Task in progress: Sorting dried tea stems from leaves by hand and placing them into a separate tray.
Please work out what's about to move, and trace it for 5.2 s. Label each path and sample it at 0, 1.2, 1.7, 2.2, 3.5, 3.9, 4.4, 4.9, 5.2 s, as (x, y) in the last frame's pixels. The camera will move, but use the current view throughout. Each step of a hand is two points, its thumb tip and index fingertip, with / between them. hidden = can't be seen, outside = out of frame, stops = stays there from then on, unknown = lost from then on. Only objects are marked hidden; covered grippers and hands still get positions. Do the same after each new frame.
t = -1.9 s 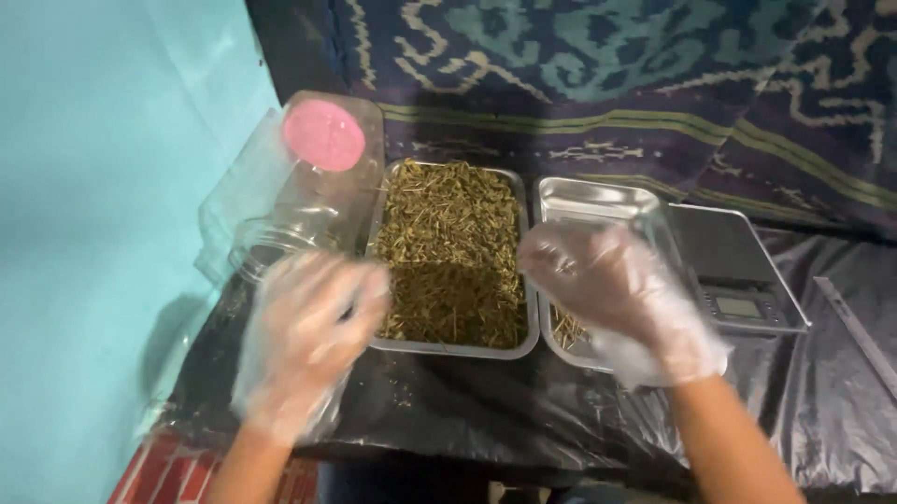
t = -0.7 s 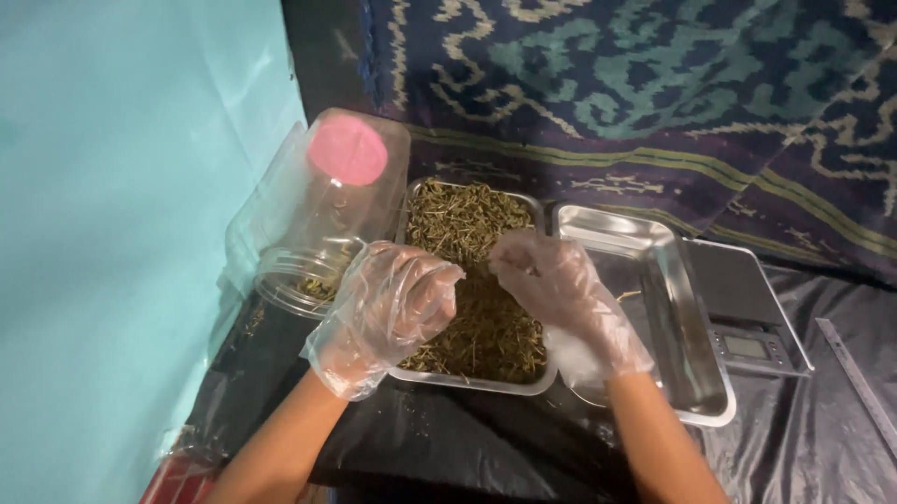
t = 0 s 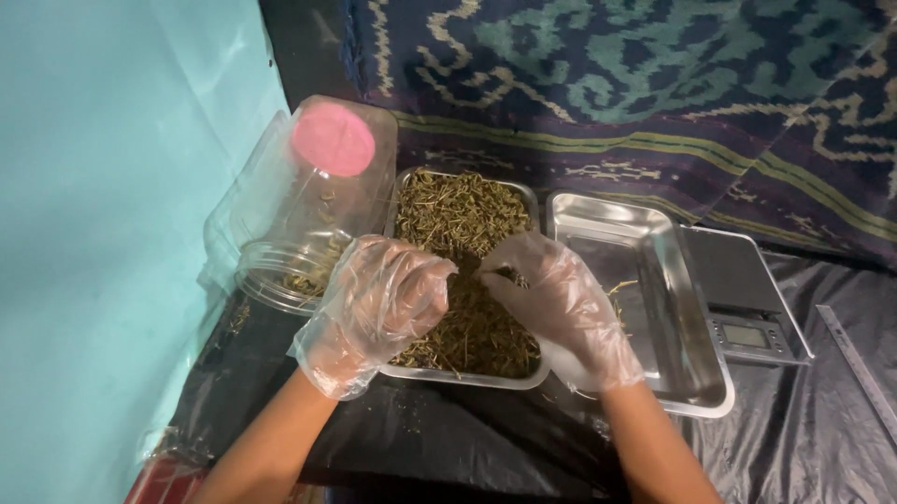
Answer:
left hand: (442, 269)/(430, 286) (400, 344)/(407, 328) (292, 289)/(292, 290) (262, 408)/(335, 288) (452, 255)/(473, 272) (465, 282)/(455, 289) (456, 276)/(462, 269) (449, 267)/(472, 262) (449, 267)/(472, 265)
right hand: (490, 274)/(483, 272) (504, 261)/(496, 264) (530, 247)/(520, 251) (507, 267)/(504, 278) (489, 284)/(487, 275) (480, 295)/(479, 294) (480, 300)/(480, 292) (488, 293)/(490, 290) (475, 300)/(477, 291)

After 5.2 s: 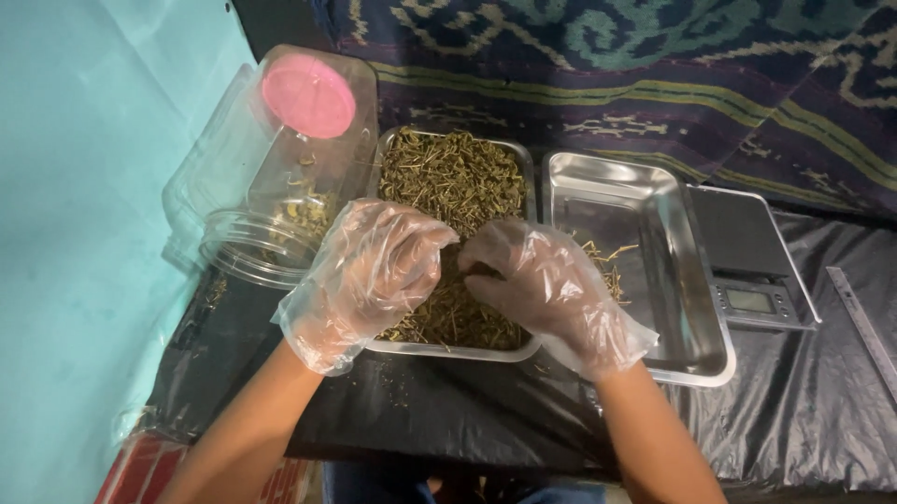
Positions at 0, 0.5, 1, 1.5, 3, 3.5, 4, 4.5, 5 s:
thin dried tea stem: hidden hidden hidden hidden hidden hidden (498, 269) (473, 270) (472, 270)
left hand: (428, 236)/(452, 234) (427, 224)/(441, 232) (434, 255)/(429, 228) (427, 240)/(442, 230) (429, 245)/(443, 236) (437, 257)/(451, 242) (430, 259)/(446, 244) (397, 207)/(411, 226) (406, 214)/(407, 235)
right hand: (460, 271)/(462, 260) (464, 275)/(461, 262) (480, 272)/(480, 269) (598, 253)/(590, 251) (505, 262)/(498, 253) (532, 274)/(510, 264) (507, 266)/(508, 259) (499, 261)/(495, 274) (518, 260)/(487, 280)

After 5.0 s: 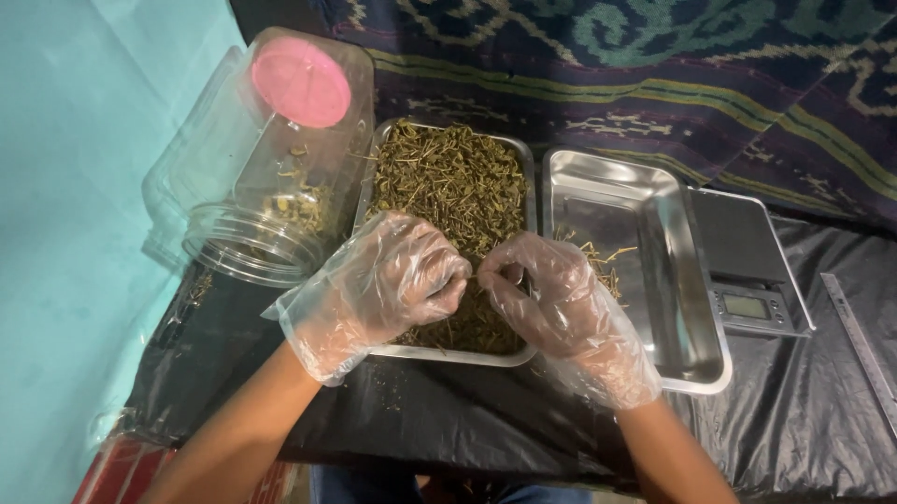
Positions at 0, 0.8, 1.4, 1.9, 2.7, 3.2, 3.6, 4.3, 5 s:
handful of dried tea leaves: hidden (426, 271) (420, 263) (407, 261) stops
left hand: (405, 216)/(406, 239) (460, 254)/(445, 247) (435, 249)/(438, 242) (423, 238)/(425, 230) (425, 238)/(428, 232) (428, 242)/(432, 234) (428, 236)/(435, 230) (428, 241)/(435, 236) (429, 244)/(433, 240)
right hand: (524, 273)/(490, 290) (605, 214)/(595, 229) (610, 246)/(605, 244) (505, 264)/(496, 241) (508, 255)/(503, 244) (516, 258)/(512, 256) (672, 223)/(655, 210) (527, 273)/(523, 269) (523, 271)/(519, 266)

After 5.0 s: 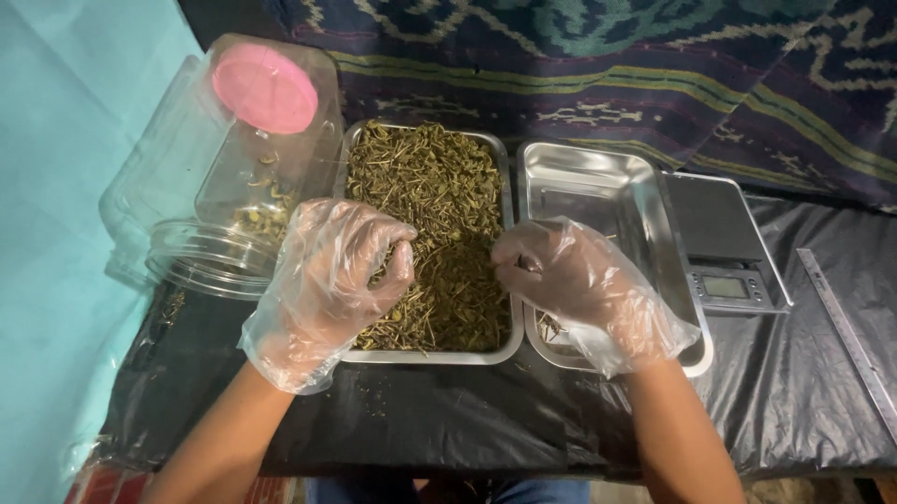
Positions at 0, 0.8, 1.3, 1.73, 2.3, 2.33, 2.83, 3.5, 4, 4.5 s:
handful of dried tea leaves: (384, 262) (418, 272) (392, 267) (389, 267) (388, 276) (390, 275) (392, 274) (389, 273) stops
left hand: (400, 243)/(403, 239) (429, 263)/(426, 251) (411, 245)/(412, 239) (403, 242)/(408, 235) (403, 244)/(410, 241) (403, 243)/(411, 241) (408, 248)/(415, 242) (422, 243)/(402, 246) (414, 252)/(388, 264) (395, 238)/(402, 235)
right hand: (501, 265)/(497, 259) (557, 220)/(540, 220) (537, 237)/(524, 238) (448, 283)/(446, 272) (476, 259)/(467, 265) (480, 255)/(474, 259) (573, 230)/(567, 215) (437, 269)/(446, 246) (439, 247)/(427, 248) (510, 225)/(501, 216)

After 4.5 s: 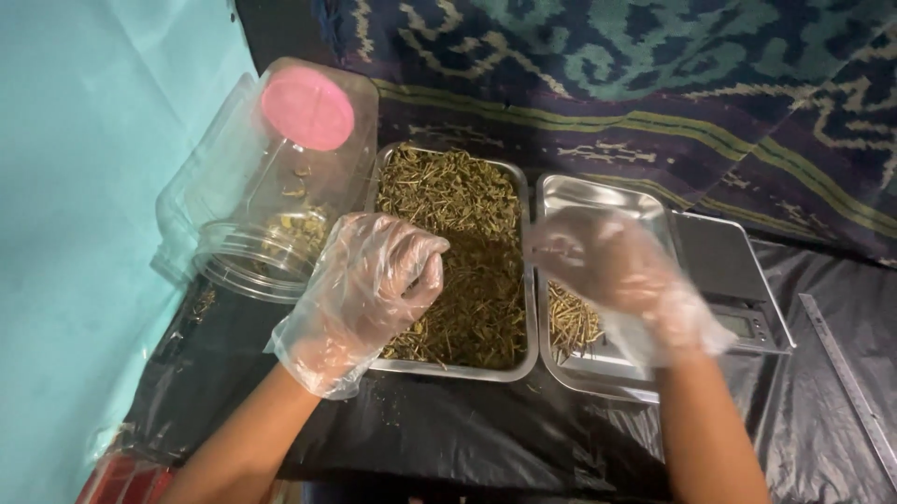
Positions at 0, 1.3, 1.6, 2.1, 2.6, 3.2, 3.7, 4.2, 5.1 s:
left hand: (428, 251)/(436, 249) (435, 265)/(423, 262) (432, 268)/(422, 261) (443, 272)/(424, 270) (464, 271)/(451, 260) (295, 331)/(292, 328) (261, 302)/(271, 269) (479, 244)/(490, 216) (460, 236)/(465, 242)
right hand: (534, 248)/(524, 239) (550, 256)/(545, 258) (509, 219)/(516, 205) (510, 220)/(510, 213) (526, 227)/(509, 236) (528, 261)/(519, 250) (537, 250)/(531, 246) (527, 261)/(526, 239) (527, 217)/(515, 218)

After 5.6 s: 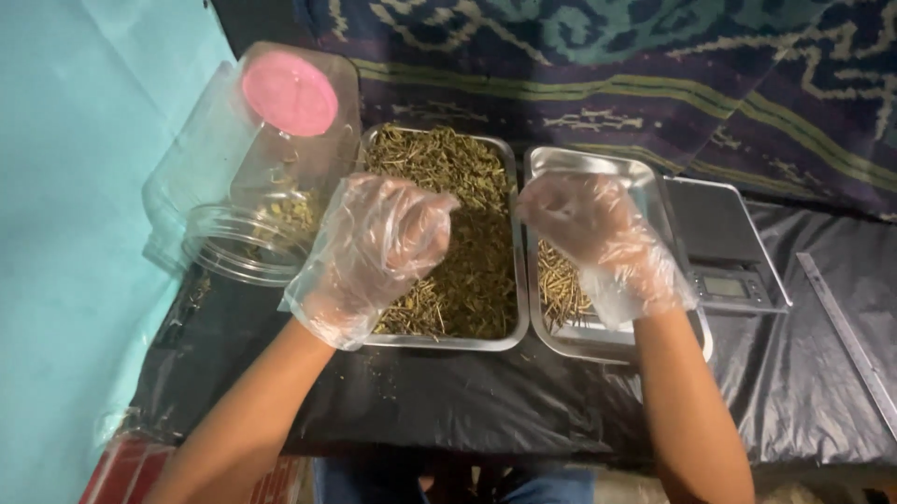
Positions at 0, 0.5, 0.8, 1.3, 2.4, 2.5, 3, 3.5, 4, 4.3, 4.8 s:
left hand: (449, 212)/(436, 218) (437, 261)/(455, 259) (246, 300)/(238, 297) (280, 292)/(274, 287) (415, 207)/(432, 219) (416, 208)/(421, 220) (418, 209)/(419, 227) (415, 199)/(419, 224) (426, 218)/(418, 221) (430, 215)/(431, 192) (436, 220)/(437, 216)
right hand: (533, 203)/(519, 205) (518, 223)/(491, 222) (567, 204)/(525, 204) (564, 206)/(527, 204) (454, 253)/(446, 226) (447, 256)/(438, 232) (435, 254)/(438, 255) (462, 245)/(453, 226) (452, 244)/(443, 228) (462, 239)/(453, 226) (476, 239)/(440, 204)

